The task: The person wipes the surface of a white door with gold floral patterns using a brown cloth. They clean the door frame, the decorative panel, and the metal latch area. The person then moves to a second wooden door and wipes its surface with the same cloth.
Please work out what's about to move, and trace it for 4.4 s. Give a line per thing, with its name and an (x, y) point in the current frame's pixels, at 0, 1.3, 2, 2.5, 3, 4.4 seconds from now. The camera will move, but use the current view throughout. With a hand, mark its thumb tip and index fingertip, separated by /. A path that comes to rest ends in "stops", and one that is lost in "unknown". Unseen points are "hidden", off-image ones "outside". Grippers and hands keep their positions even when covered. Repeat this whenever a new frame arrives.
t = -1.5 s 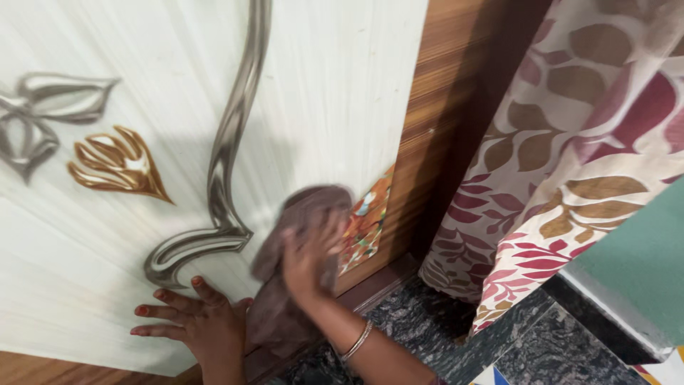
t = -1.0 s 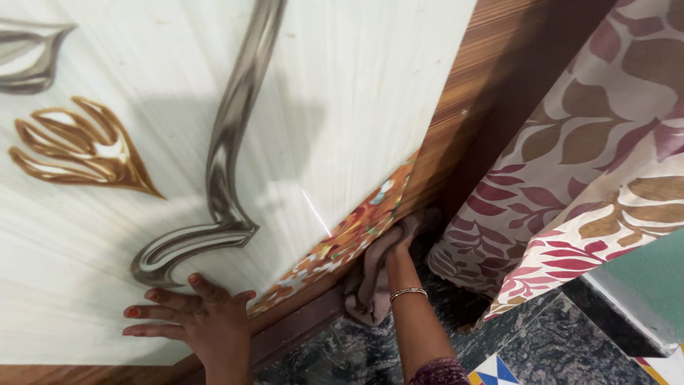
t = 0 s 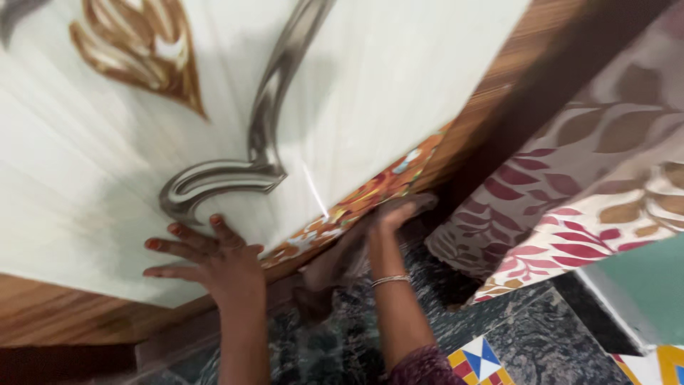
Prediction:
brown cloth: (353, 249) (301, 240) (300, 292) (281, 248) (331, 263) (302, 271)
left hand: (265, 236)/(207, 217) (256, 232)/(220, 216) (219, 275)/(142, 244) (210, 281)/(141, 245) (192, 287)/(142, 242) (155, 299)/(102, 248)
right hand: (417, 198)/(418, 191) (289, 214)/(334, 200) (320, 248)/(297, 249) (285, 217)/(313, 217) (361, 229)/(354, 218) (290, 275)/(266, 268)

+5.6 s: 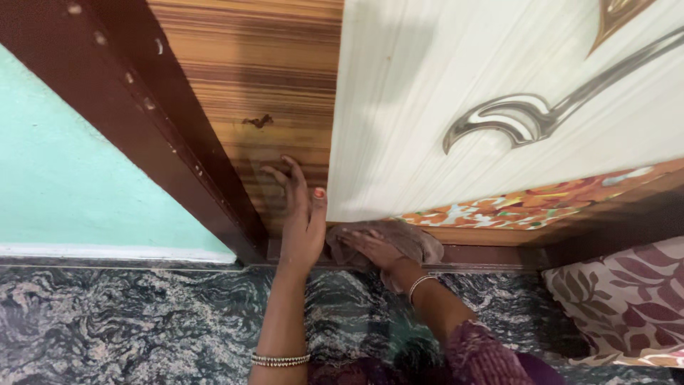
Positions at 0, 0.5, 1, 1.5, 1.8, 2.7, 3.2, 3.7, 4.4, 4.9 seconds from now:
brown cloth: (383, 246) (391, 160) (321, 206) (348, 250) (360, 248) (313, 219) (326, 254) (387, 286) (455, 216) (534, 87)
left hand: (319, 188)/(284, 154) (280, 180)/(276, 161) (264, 181)/(235, 151) (293, 190)/(260, 161) (296, 191)/(260, 163) (231, 180)/(213, 150) (246, 183)/(226, 144) (271, 188)/(252, 149) (282, 197)/(256, 151) (436, 229)/(461, 189)
right hand: (361, 252)/(342, 239) (374, 155)/(374, 128) (279, 216)/(270, 193) (304, 262)/(291, 250) (346, 246)/(329, 233) (278, 221)/(261, 202) (300, 264)/(288, 248) (380, 278)/(372, 259) (504, 198)/(518, 194) (512, 38)/outside

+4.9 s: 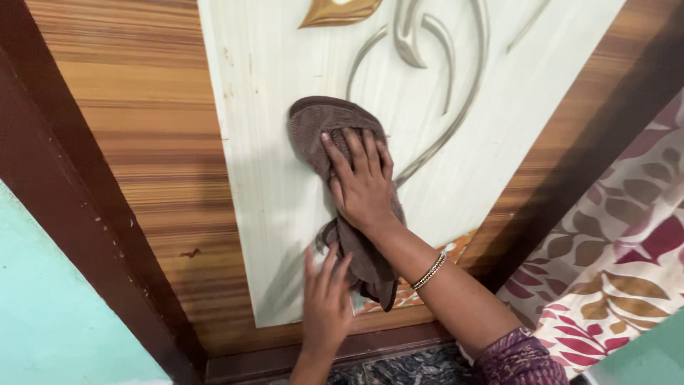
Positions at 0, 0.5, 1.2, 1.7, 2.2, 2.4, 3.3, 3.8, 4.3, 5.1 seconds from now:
brown cloth: (351, 192) (337, 152) (384, 112) (278, 96) (117, 102) (200, 105) (143, 131) (237, 91) (451, 92) (518, 83)
left hand: (338, 282)/(342, 252) (379, 110)/(365, 61) (447, 25)/outside outside (120, 28)/outside (231, 45)/outside (145, 31)/outside (279, 43)/outside (484, 15)/outside (420, 14)/outside
right hand: (336, 172)/(328, 136) (423, 63)/(412, 19) (454, 38)/outside (458, 37)/outside (454, 36)/outside (453, 38)/outside (459, 38)/outside (465, 42)/outside (501, 40)/(512, 1) outside

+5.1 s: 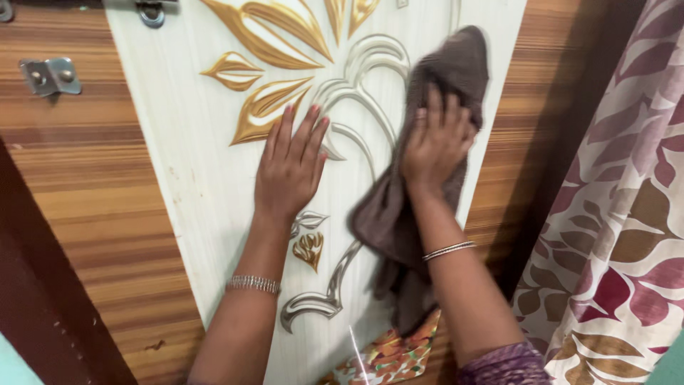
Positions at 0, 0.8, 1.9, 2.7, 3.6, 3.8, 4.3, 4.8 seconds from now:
brown cloth: (422, 182) (407, 212) (487, 277) (387, 314) (429, 319) (361, 317) (295, 250) (259, 320)
left hand: (322, 152)/(322, 119) (333, 211)/(317, 171) (322, 249)/(317, 220) (324, 256)/(316, 228) (324, 286)/(312, 262) (319, 285)/(307, 261) (228, 361)/(189, 343) outside/(174, 383)
right hand: (422, 114)/(436, 90) (385, 169)/(403, 144) (499, 231)/(518, 222) (375, 282)/(389, 271) (430, 289)/(452, 279) (343, 296)/(353, 276) (261, 214)/(265, 187) (219, 327)/(208, 306)

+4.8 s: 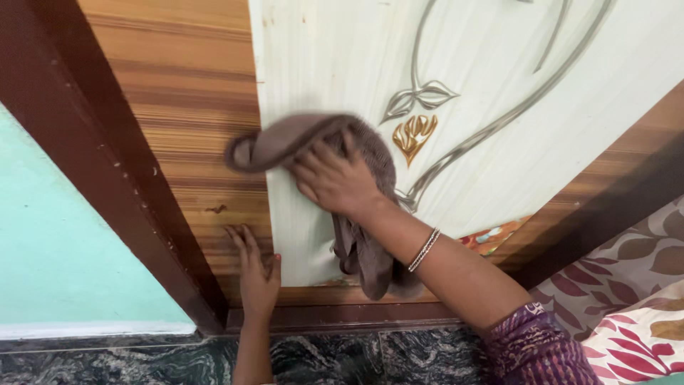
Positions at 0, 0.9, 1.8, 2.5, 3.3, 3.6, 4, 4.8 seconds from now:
brown cloth: (342, 187) (256, 126) (275, 246) (280, 193) (306, 278) (441, 159) (424, 171) (434, 219)
left hand: (276, 254)/(244, 225) (272, 269)/(244, 247) (257, 274)/(229, 262) (239, 271)/(227, 261) (259, 260)/(232, 243) (303, 255)/(279, 228) (302, 256)/(282, 227) (355, 260)/(364, 226)
right hand: (298, 184)/(287, 157) (183, 3)/outside (286, 227)/(272, 219) (246, 181)/(242, 155) (314, 265)/(301, 258) (466, 99)/(444, 87) (408, 161)/(406, 146) (454, 201)/(443, 194)

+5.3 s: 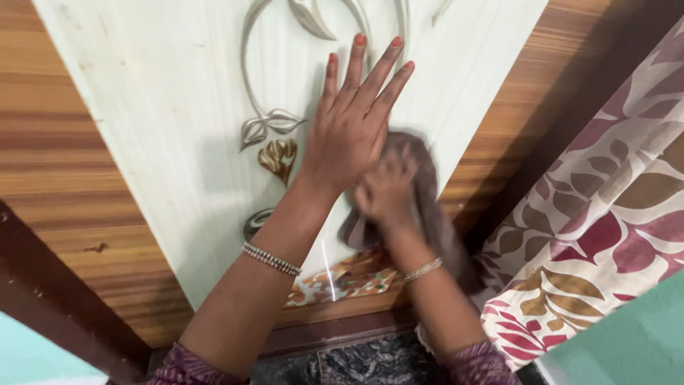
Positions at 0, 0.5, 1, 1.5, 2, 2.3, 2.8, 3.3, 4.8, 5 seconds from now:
brown cloth: (406, 203) (358, 295) (414, 142) (462, 195) (432, 224) (364, 204) (400, 271) (379, 279) (322, 302) (337, 273)
left hand: (380, 114)/(403, 69) (393, 114)/(400, 75) (395, 127)/(402, 82) (392, 123)/(406, 85) (401, 135)/(405, 89) (372, 156)/(378, 116) (336, 203)/(344, 178) (342, 199)/(349, 174) (320, 248)/(328, 231) (321, 249)/(328, 230)
right hand: (360, 188)/(358, 167) (361, 285)/(356, 280) (419, 76)/(426, 43) (515, 132)/(545, 120) (447, 187)/(472, 182) (365, 158)/(384, 139) (434, 235)/(453, 228) (402, 239)/(417, 234) (364, 272)/(376, 269) (347, 260)/(370, 253)

